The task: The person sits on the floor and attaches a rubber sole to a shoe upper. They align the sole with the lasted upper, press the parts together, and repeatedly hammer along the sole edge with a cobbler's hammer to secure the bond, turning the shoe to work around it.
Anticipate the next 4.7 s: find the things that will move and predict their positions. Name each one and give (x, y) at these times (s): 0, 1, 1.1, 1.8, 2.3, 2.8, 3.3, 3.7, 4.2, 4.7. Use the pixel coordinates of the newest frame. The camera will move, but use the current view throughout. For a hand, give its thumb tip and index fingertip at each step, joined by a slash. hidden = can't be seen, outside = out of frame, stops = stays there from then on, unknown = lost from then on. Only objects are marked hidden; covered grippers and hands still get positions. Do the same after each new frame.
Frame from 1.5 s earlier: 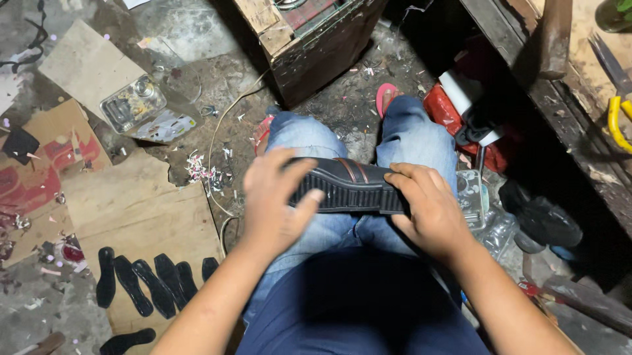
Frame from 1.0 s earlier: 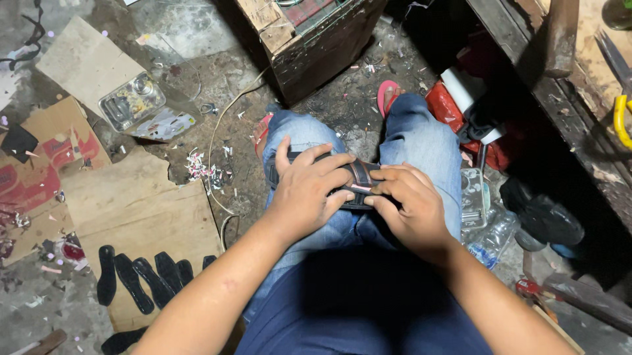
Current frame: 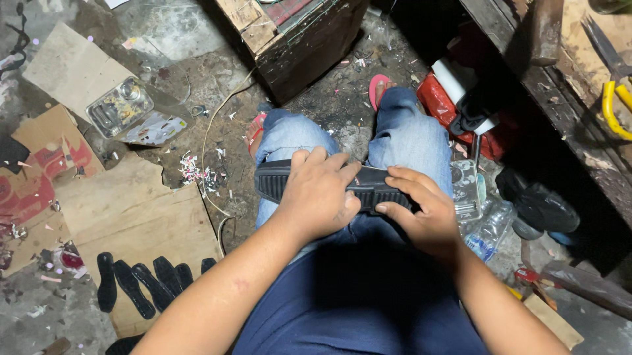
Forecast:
black loafer with ribbed sole on a last: (348, 185) (350, 185) (347, 184) (331, 186) (339, 183) (325, 181) (328, 187) (325, 184) (400, 187) (448, 194)
left hand: (353, 200)/(355, 166) (363, 197)/(355, 172) (352, 197)/(346, 160) (323, 191)/(319, 179) (328, 190)/(315, 165) (301, 187)/(297, 173) (302, 188)/(288, 164) (298, 189)/(276, 152) (419, 211)/(409, 150) (457, 222)/(462, 149)
right hand: (381, 210)/(390, 183) (380, 204)/(387, 174) (383, 204)/(391, 173) (337, 195)/(347, 184) (336, 196)/(342, 162) (328, 194)/(327, 167) (316, 190)/(324, 157) (325, 190)/(321, 163) (438, 204)/(433, 159) (455, 205)/(480, 183)

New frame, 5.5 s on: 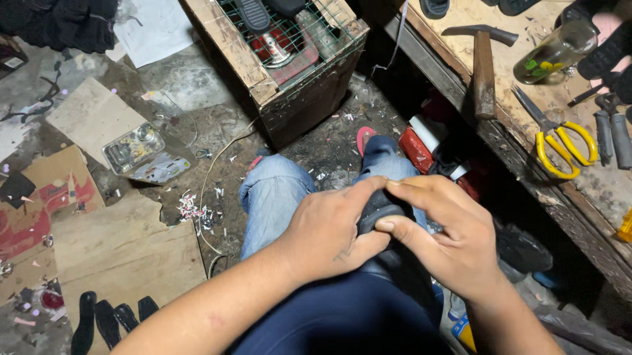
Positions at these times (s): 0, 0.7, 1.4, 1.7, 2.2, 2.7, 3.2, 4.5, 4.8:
black loafer with ribbed sole on a last: (387, 219) (384, 212) (386, 229) (351, 215) (339, 216) (337, 221) (331, 222) stops
left hand: (387, 234)/(381, 179) (396, 231)/(382, 190) (383, 248)/(384, 190) (344, 228)/(348, 189) (330, 224)/(334, 201) (313, 231)/(308, 210) (307, 218)/(296, 201) (299, 223)/(289, 209) (295, 220)/(286, 208)
right hand: (386, 225)/(396, 196) (386, 220)/(398, 204) (396, 234)/(420, 196) (361, 234)/(368, 205) (337, 237)/(347, 217) (331, 238)/(338, 218) (332, 230)/(342, 206) (325, 243)/(330, 197) (320, 239)/(329, 203)

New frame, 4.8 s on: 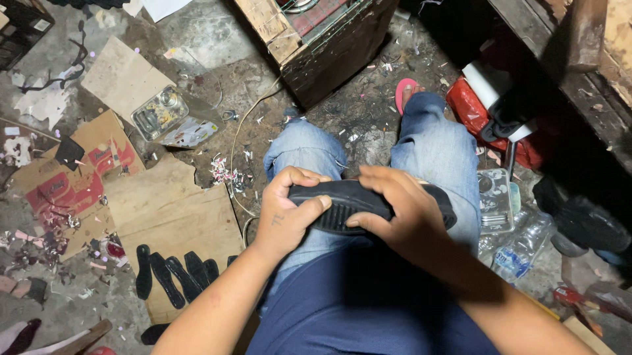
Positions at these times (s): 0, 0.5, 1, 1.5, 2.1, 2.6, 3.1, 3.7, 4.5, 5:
black loafer with ribbed sole on a last: (365, 205) (354, 202) (349, 206) (346, 207) (350, 213) (330, 192) (321, 223) (345, 197) (359, 195) (358, 189)
left hand: (324, 202)/(313, 189) (318, 206)/(326, 182) (336, 210)/(330, 191) (337, 215)/(326, 197) (326, 228)/(318, 203) (313, 231)/(297, 181) (320, 248)/(313, 220) (314, 241)/(293, 186) (322, 225)/(311, 180) (334, 212)/(319, 171)
right hand: (352, 225)/(364, 184) (357, 222)/(358, 198) (349, 213)/(357, 206) (345, 219)/(350, 185) (354, 241)/(355, 187) (343, 246)/(359, 161) (347, 261)/(347, 204) (417, 200)/(411, 167) (425, 197)/(420, 170) (354, 210)/(351, 183)

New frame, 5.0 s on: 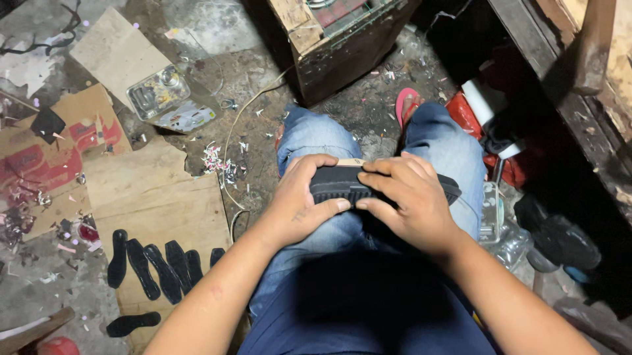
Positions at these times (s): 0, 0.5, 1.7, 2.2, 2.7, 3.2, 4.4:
left hand: (343, 207)/(331, 165) (336, 198)/(331, 166) (332, 202)/(327, 175) (331, 194)/(329, 167) (335, 190)/(331, 163) (333, 196)/(325, 170) (295, 195)/(291, 175)
right hand: (364, 206)/(365, 179) (346, 201)/(351, 179) (403, 208)/(418, 174) (407, 196)/(417, 169) (388, 194)/(396, 172) (385, 193)/(410, 160) (425, 211)/(440, 197)

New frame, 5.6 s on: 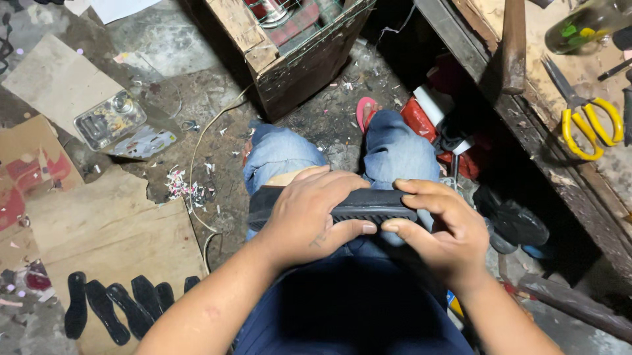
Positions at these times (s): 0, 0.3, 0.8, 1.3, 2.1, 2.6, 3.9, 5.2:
black loafer with ribbed sole on a last: (341, 204) (339, 208) (343, 209) (368, 182) (367, 161) (355, 168) (364, 167) (357, 168)
wooden-handled cobbler's hammer: (515, 39) (515, 39) (515, 39) (515, 39) (532, 14) (438, 172) outside (538, 198)
left hand: (372, 231)/(366, 187) (371, 235)/(361, 192) (370, 231)/(367, 196) (342, 211)/(353, 154) (342, 190)/(331, 152) (339, 192)/(332, 155) (338, 190)/(329, 157) (315, 167)/(306, 148)
right hand: (390, 224)/(407, 201) (393, 227)/(409, 213) (379, 226)/(384, 201) (414, 161)/(416, 164) (536, 35)/(510, 45) (431, 222)/(438, 197) (519, 229)/(516, 223) (459, 231)/(454, 215)

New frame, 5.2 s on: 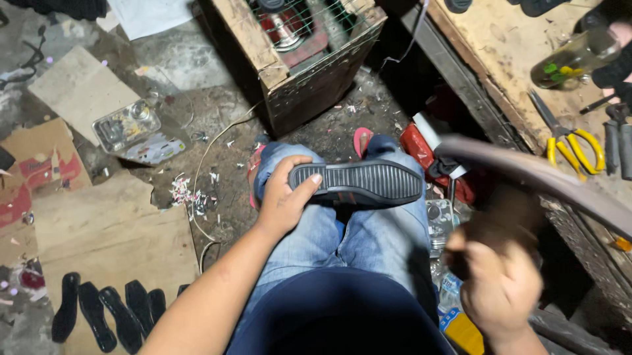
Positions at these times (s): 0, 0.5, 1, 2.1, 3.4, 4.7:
black loafer with ribbed sole on a last: (355, 183) (353, 182) (351, 185) (353, 185) (293, 198) (303, 192)
wooden-handled cobbler's hammer: (513, 212) (380, 211) (452, 198) (444, 250) (364, 196) (352, 153)
left hand: (316, 180)/(310, 163) (316, 181)/(298, 157) (314, 179)/(293, 154) (320, 206)/(310, 165) (300, 159)/(294, 146) (315, 154)/(301, 143)
right hand: (449, 247)/(445, 233) (382, 234)/(398, 228) (407, 235)/(409, 227) (373, 238)/(378, 220) (347, 202)/(354, 206) (327, 179)/(346, 172)

